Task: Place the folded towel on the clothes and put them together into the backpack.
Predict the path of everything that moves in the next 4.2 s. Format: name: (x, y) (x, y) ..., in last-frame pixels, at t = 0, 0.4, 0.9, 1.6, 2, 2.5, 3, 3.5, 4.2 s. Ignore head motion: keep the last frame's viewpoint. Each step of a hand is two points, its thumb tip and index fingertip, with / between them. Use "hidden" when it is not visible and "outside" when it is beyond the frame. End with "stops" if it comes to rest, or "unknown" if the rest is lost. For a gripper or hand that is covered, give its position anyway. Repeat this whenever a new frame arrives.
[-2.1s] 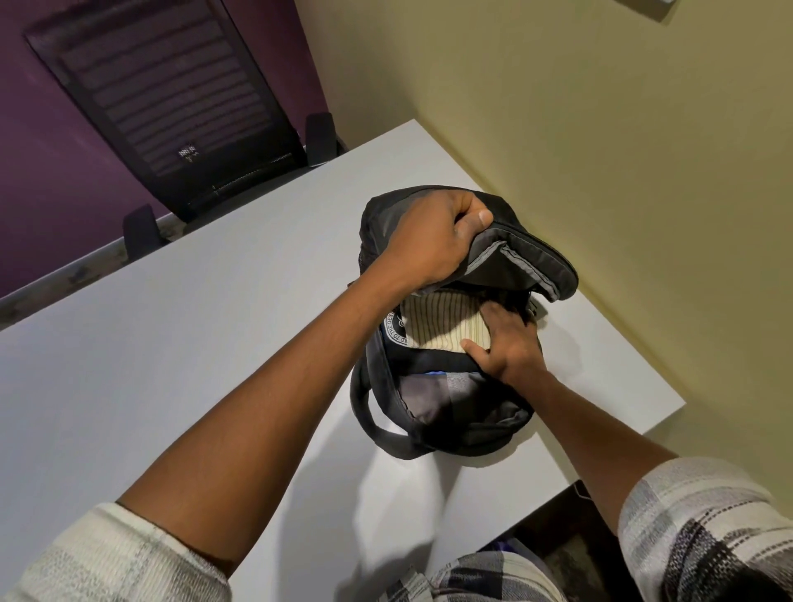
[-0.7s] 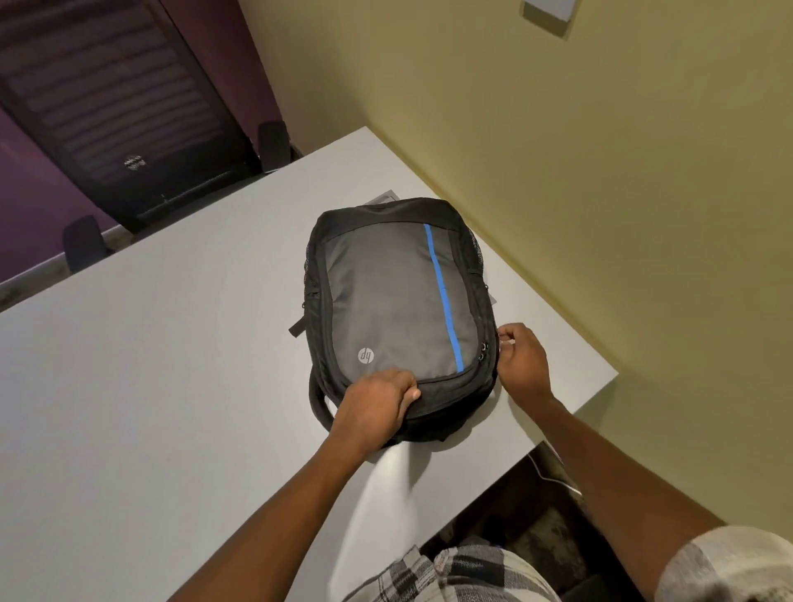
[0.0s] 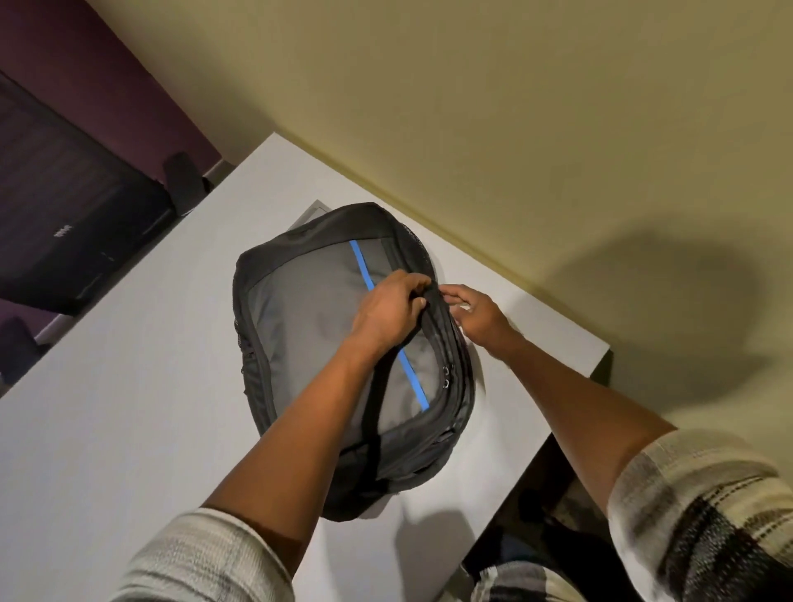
left hand: (421, 296)/(427, 279) (427, 285)/(434, 271) (430, 286)/(439, 275) (438, 309)/(452, 300) (439, 322)/(456, 324) (440, 319)/(445, 333) (438, 321)/(446, 323) (459, 425)/(466, 451) (459, 416)/(460, 428)
right hand: (454, 311)/(440, 293) (449, 303)/(442, 299) (457, 296)/(453, 300) (473, 331)/(470, 336) (471, 326)/(471, 332) (471, 340)/(464, 346) (491, 400)/(484, 406) (474, 409)/(470, 412) (454, 388)/(466, 412)

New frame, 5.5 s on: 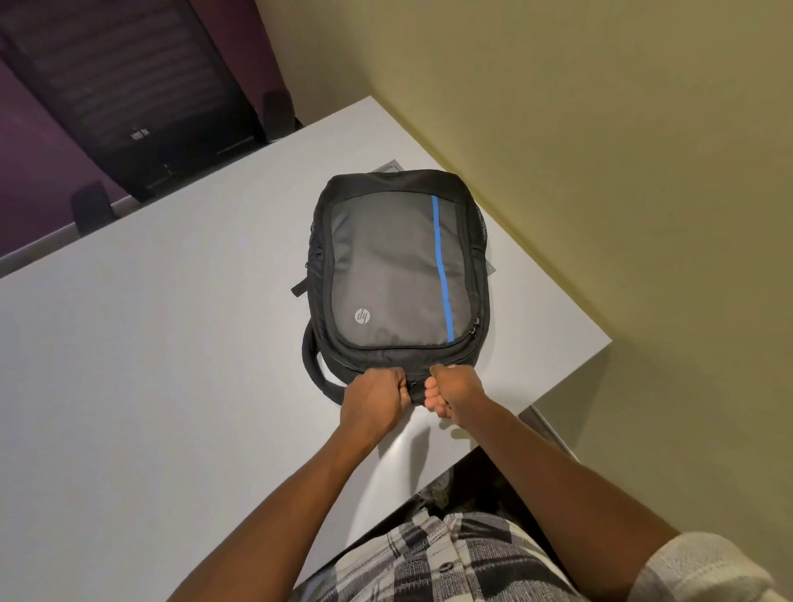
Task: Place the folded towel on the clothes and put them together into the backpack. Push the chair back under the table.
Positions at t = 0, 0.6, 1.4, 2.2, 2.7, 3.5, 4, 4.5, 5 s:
black and grey backpack with blue stripe: (396, 283) (405, 279) (409, 282) (418, 283) (423, 287) (438, 264) (430, 270) (426, 279) (426, 279)
left hand: (399, 384)/(397, 392) (332, 374)/(329, 382) (283, 318)/(281, 328) (266, 264)/(269, 271) (369, 303)/(327, 269) (392, 289)/(358, 255) (373, 273)/(347, 218) (376, 460)/(355, 330) outside
right hand: (435, 374)/(439, 383) (380, 379)/(391, 378) (375, 368)/(374, 375) (411, 377)/(411, 382) (456, 369)/(456, 358) (508, 303)/(507, 313) (468, 289)/(470, 255) (477, 500)/(494, 435) outside

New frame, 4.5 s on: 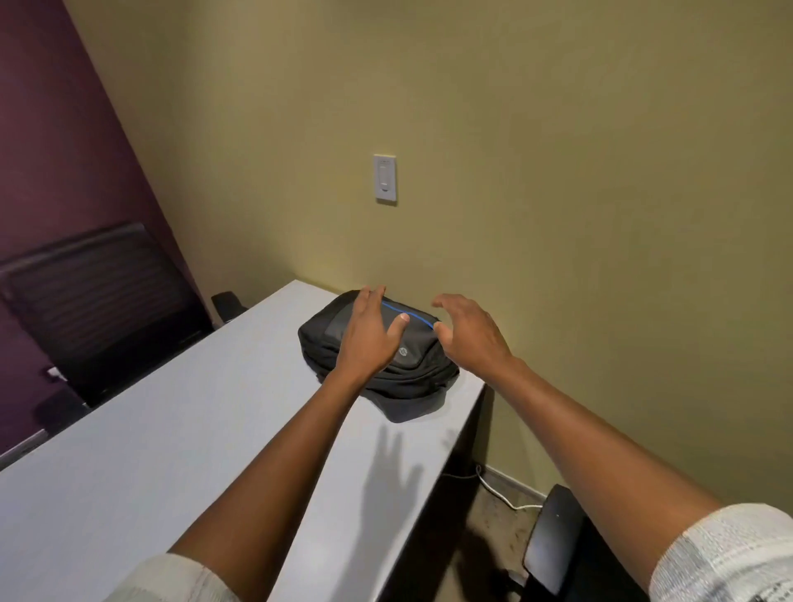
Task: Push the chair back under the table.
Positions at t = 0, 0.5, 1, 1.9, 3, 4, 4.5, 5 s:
black wheeled office chair: (589, 559) (589, 559) (589, 559) outside outside outside outside outside
left hand: (405, 315)/(381, 287) (568, 390)/(531, 343) outside outside outside outside outside outside
right hand: (442, 327)/(437, 306) (596, 398)/(593, 366) outside outside outside outside outside outside

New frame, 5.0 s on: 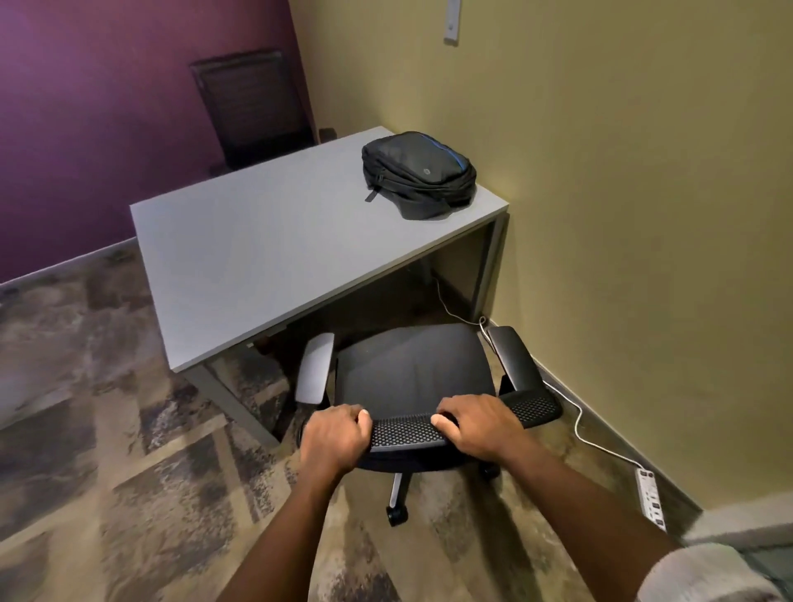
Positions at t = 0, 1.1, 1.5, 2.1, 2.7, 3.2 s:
black wheeled office chair: (416, 400) (380, 288) (381, 273) (398, 260) (395, 252) (395, 253)
left hand: (363, 406)/(359, 422) (339, 293)/(341, 311) (340, 277)/(343, 297) (351, 259)/(353, 279) (349, 252)/(351, 271) (349, 254)/(354, 271)
right hand: (437, 411)/(446, 413) (418, 276)/(428, 285) (413, 256)/(420, 265) (414, 234)/(420, 243) (412, 227)/(417, 235) (413, 226)/(416, 234)

